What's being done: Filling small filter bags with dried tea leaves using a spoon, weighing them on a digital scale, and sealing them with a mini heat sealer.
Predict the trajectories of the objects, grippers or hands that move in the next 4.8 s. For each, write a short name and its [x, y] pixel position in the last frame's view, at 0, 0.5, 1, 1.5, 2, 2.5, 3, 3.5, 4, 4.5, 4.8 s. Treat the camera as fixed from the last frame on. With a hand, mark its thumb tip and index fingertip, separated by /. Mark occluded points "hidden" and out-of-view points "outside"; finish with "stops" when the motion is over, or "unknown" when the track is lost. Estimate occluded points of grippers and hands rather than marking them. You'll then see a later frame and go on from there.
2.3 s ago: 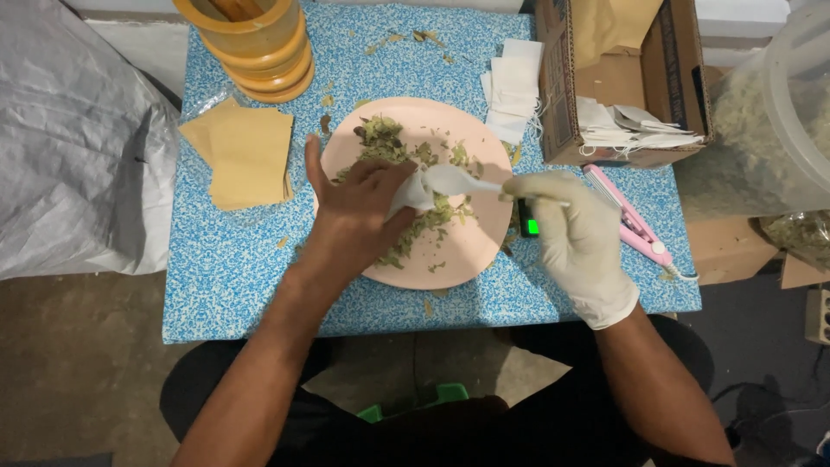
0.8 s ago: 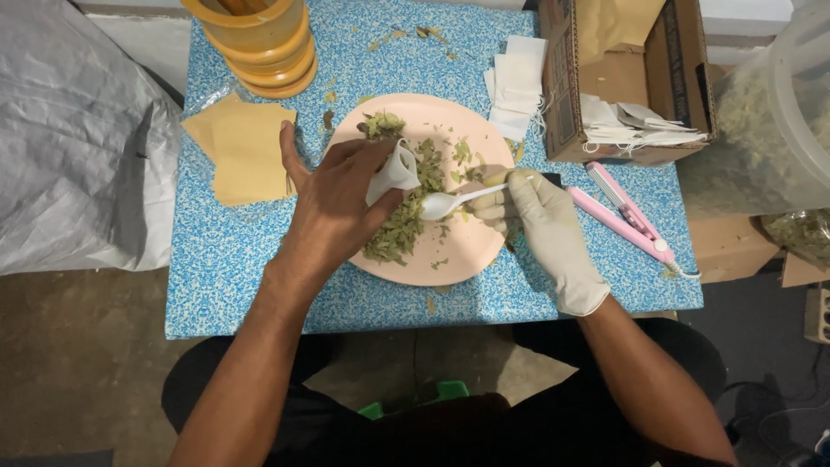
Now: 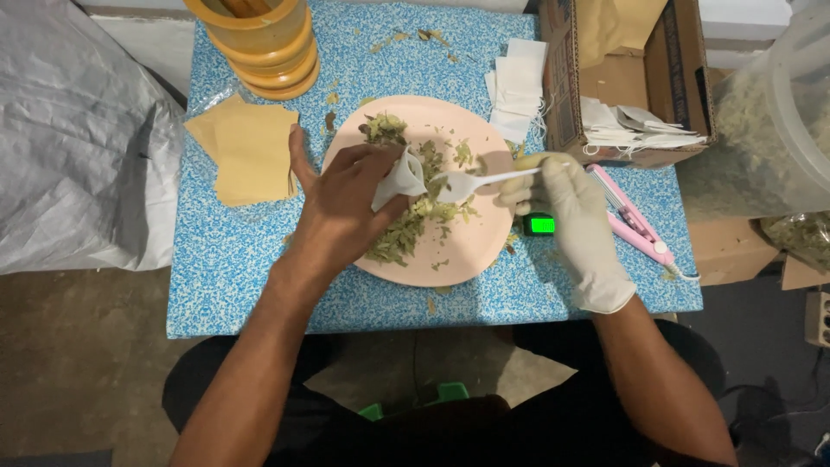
white plastic spoon: [493, 179] [503, 167] [482, 178] [437, 246] [441, 239] [486, 203] [464, 237] [478, 216] [503, 197] [526, 172] [512, 171]
white filter bag: [401, 179] [415, 187] [411, 186] [387, 160] [385, 161] [387, 162] [389, 164] [390, 166] [402, 176] [416, 188] [418, 191]
left hand: [406, 197]/[399, 155] [419, 203]/[414, 162] [417, 201]/[412, 157] [393, 182]/[385, 135] [391, 182]/[381, 135] [393, 182]/[384, 136] [394, 185]/[388, 139] [393, 187]/[388, 139] [408, 195]/[401, 149] [418, 205]/[416, 160] [433, 210]/[423, 161]
right hand: [547, 155]/[514, 163] [577, 154]/[539, 154] [538, 196]/[509, 180] [491, 232]/[467, 233] [481, 236]/[462, 231] [539, 193]/[512, 195] [508, 223]/[487, 228] [525, 208]/[500, 209] [560, 190]/[533, 187] [608, 162]/[569, 165] [582, 160]/[548, 159]

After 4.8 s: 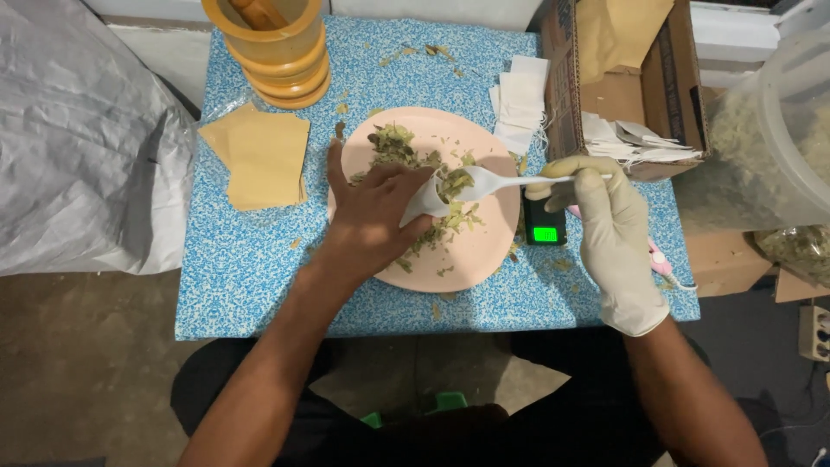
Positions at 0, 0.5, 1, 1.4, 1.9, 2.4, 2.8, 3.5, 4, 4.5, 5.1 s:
white plastic spoon: [519, 180] [499, 188] [519, 172] [502, 190] [490, 207] [485, 211] [467, 221] [458, 228] stops
white filter bag: [427, 198] [428, 196] [424, 190] [419, 185] [416, 178] [403, 166] [404, 166] [417, 173] [434, 175] [444, 170] [461, 180]
left hand: [440, 217]/[432, 170] [435, 210]/[429, 171] [431, 207]/[427, 167] [426, 203]/[422, 162] [426, 198]/[419, 149] [415, 183]/[404, 136] [418, 183]/[406, 134] [432, 189]/[419, 139] [450, 191]/[424, 140] [417, 173]/[425, 163] [430, 183]/[442, 169]
right hand: [586, 171]/[553, 170] [546, 187]/[523, 181] [590, 181]/[549, 172] [550, 144]/[524, 167] [522, 185]/[502, 194] [505, 243]/[494, 226] [468, 264]/[452, 245] [476, 250]/[461, 234] [457, 177]/[460, 165] [478, 161]/[473, 153] [480, 170]/[480, 151]

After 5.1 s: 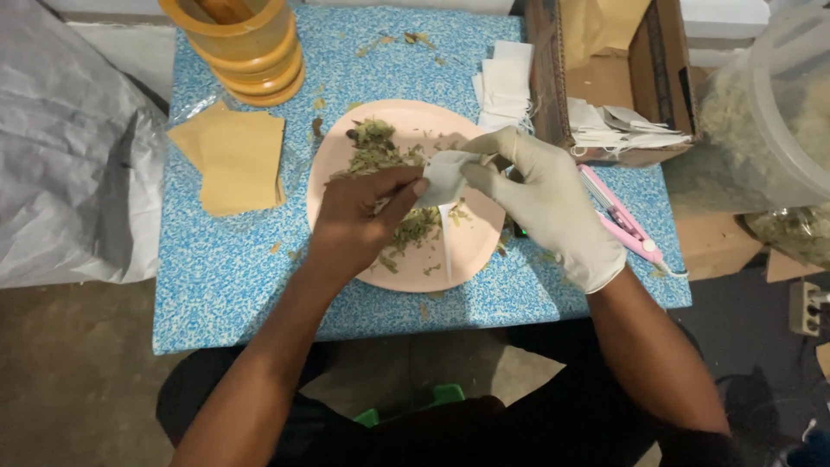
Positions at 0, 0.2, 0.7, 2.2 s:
white filter bag: [445, 178] [508, 152] [520, 177] [447, 176]
left hand: [413, 182]/[425, 167] [415, 179]/[422, 132] [423, 187]/[433, 159] [415, 181]/[419, 153]
right hand: [464, 167]/[464, 147] [535, 155]/[535, 140] [545, 176]/[545, 164] [445, 191]/[460, 196]

